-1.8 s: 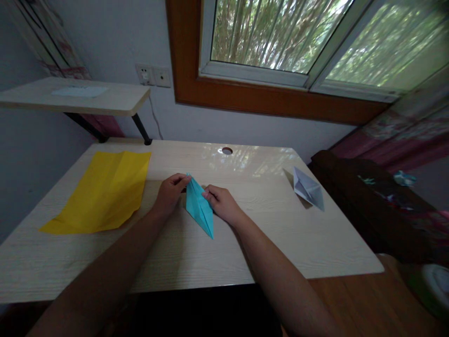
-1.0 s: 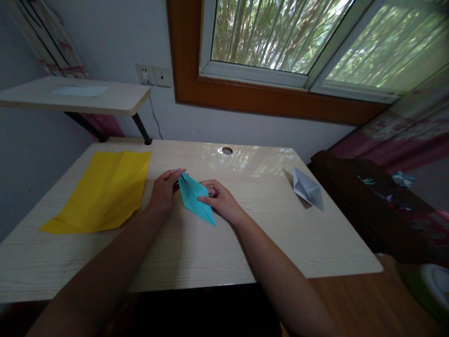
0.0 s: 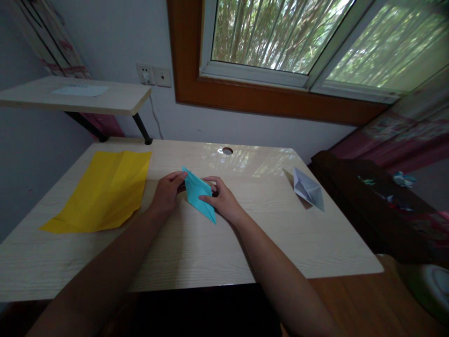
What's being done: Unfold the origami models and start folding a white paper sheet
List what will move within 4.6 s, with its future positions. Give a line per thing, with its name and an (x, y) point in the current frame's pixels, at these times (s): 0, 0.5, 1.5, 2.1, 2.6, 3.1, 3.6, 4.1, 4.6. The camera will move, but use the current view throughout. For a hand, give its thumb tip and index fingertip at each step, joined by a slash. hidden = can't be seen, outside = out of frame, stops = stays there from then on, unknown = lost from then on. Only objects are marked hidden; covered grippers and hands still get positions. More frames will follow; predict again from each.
turquoise origami paper: (199, 195) (198, 197) (198, 198) (198, 198) (205, 191) (200, 180) (202, 175) (204, 178) (204, 182)
left hand: (188, 173)/(189, 175) (185, 171)/(187, 173) (186, 172)/(186, 167) (180, 168)/(178, 161) (200, 183)/(200, 181) (194, 177)/(194, 180) (194, 177)/(195, 181) (194, 178)/(194, 182) (192, 179)/(183, 177)
right hand: (200, 199)/(204, 181) (200, 202)/(203, 186) (200, 201)/(201, 188) (201, 201)/(200, 187) (209, 185)/(211, 178) (207, 190)/(210, 182) (212, 187)/(212, 177) (217, 181)/(215, 179) (215, 183)/(214, 185)

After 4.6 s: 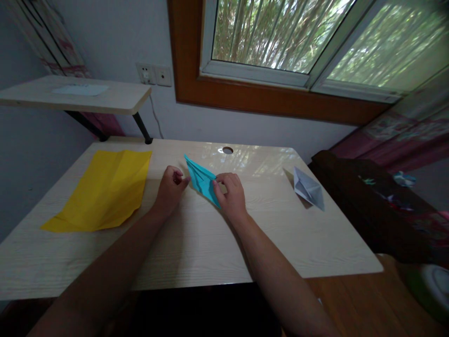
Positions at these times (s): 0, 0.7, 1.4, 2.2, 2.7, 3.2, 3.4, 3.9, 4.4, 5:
turquoise origami paper: (203, 182) (198, 179) (202, 171) (216, 177) (217, 177) (211, 180) (210, 182) (210, 183) (207, 185) (205, 190)
left hand: (191, 178)/(183, 176) (193, 180)/(188, 185) (184, 173)/(178, 179) (196, 186)/(201, 181) (194, 179)/(193, 182) (195, 179)/(190, 174) (193, 179)/(188, 183) (189, 175)/(188, 176) (185, 176)/(170, 160) (188, 177)/(190, 171)
right hand: (215, 183)/(214, 184) (214, 184)/(212, 186) (221, 178)/(221, 182) (226, 174)/(222, 174) (231, 172)/(229, 170) (223, 177)/(222, 182) (222, 177)/(221, 183) (225, 175)/(224, 177) (222, 178)/(222, 182) (217, 183)/(214, 182)

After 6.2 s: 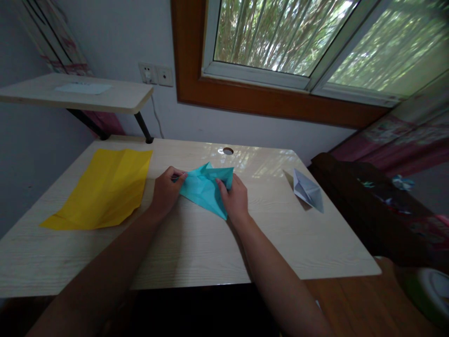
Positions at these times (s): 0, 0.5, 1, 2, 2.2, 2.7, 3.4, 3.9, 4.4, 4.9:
turquoise origami paper: (207, 188) (211, 187) (217, 185) (216, 195) (214, 194) (213, 191) (209, 188) stops
left hand: (186, 174)/(184, 177) (187, 175)/(187, 177) (197, 184)/(198, 186) (200, 187)/(201, 185) (199, 186)/(198, 186) (193, 179)/(190, 180) (185, 172)/(183, 171) (184, 172)/(177, 168) (196, 180)/(190, 187) (193, 181)/(191, 185)
right hand: (219, 180)/(219, 184) (222, 177)/(222, 181) (227, 174)/(226, 175) (218, 183)/(219, 185) (218, 184)/(219, 186) (222, 181)/(225, 185) (221, 181)/(224, 184) (221, 181)/(223, 183) (223, 181)/(221, 179) (228, 181)/(224, 178)

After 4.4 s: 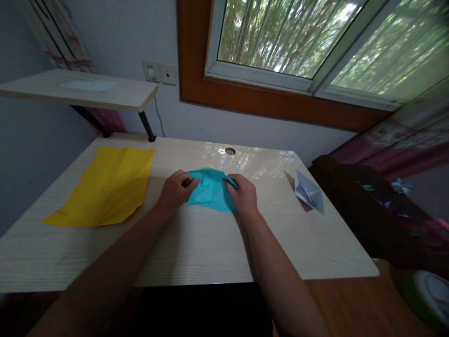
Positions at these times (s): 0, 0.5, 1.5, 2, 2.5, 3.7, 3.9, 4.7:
turquoise origami paper: (211, 190) (211, 188) (215, 187) (217, 183) (207, 169) (211, 174) (211, 181) (215, 184)
left hand: (199, 180)/(192, 186) (196, 180)/(194, 185) (194, 175)/(195, 180) (195, 174)/(195, 177) (187, 170)/(186, 175) (183, 165)/(185, 169) (191, 169)/(191, 169) (189, 185)/(190, 166)
right hand: (226, 181)/(224, 179) (230, 181)/(227, 178) (229, 176)/(229, 179) (226, 178)/(227, 175) (221, 187)/(221, 180) (213, 195)/(205, 192) (207, 202)/(195, 195) (200, 207)/(196, 192)

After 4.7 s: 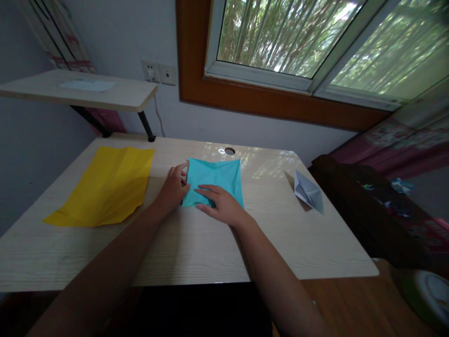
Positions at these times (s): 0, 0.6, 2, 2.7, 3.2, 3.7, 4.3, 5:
turquoise origami paper: (214, 183) (215, 188) (202, 193) (202, 197) (202, 195) stops
left hand: (188, 185)/(189, 166) (193, 187)/(205, 179) (210, 191)/(212, 182) (200, 184)/(192, 169) (199, 184)/(191, 169) (199, 185)/(199, 174) (201, 216)/(203, 195) (170, 195)/(173, 178)
right hand: (199, 207)/(195, 192) (200, 205)/(199, 189) (207, 201)/(211, 183) (223, 207)/(225, 189) (213, 190)/(212, 177) (207, 186)/(212, 171) (224, 184)/(227, 171) (238, 191)/(233, 176)

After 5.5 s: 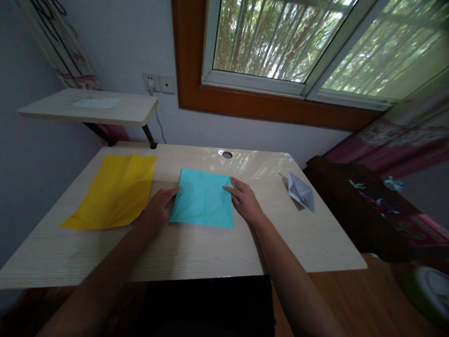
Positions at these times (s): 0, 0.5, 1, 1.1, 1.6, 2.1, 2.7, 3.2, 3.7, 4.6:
turquoise origami paper: (203, 198) (212, 185) (215, 188) (210, 195) (210, 201) (206, 198) (205, 199) (203, 199) (204, 200) (207, 199)
left hand: (170, 202)/(180, 190) (173, 199)/(174, 184) (170, 196)/(168, 180) (169, 196)/(166, 180) (209, 216)/(209, 197) (200, 190)/(193, 176) (200, 189)/(195, 175) (192, 185)/(184, 173) (183, 182)/(178, 169) (190, 196)/(186, 182)
right hand: (233, 195)/(224, 187) (242, 187)/(238, 185) (240, 186)/(238, 189) (235, 189)/(234, 193) (232, 200)/(233, 188) (233, 208)/(227, 193) (213, 195)/(211, 184) (210, 190)/(217, 176) (212, 191)/(220, 178) (228, 190)/(230, 178)

